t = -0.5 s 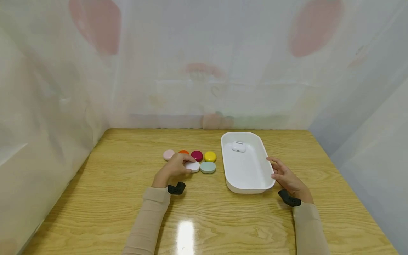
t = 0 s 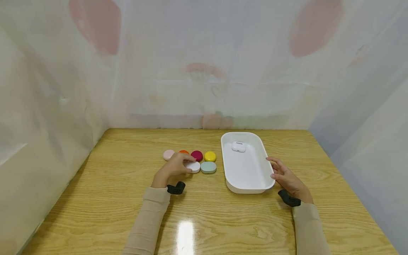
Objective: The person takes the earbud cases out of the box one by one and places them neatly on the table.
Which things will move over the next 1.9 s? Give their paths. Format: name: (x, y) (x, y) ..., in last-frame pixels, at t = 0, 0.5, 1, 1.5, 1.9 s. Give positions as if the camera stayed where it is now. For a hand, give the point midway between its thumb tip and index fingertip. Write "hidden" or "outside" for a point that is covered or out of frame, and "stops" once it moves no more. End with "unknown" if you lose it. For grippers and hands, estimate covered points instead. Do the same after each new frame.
left hand: (193, 168) (202, 160) (227, 153) (243, 145) (242, 144)

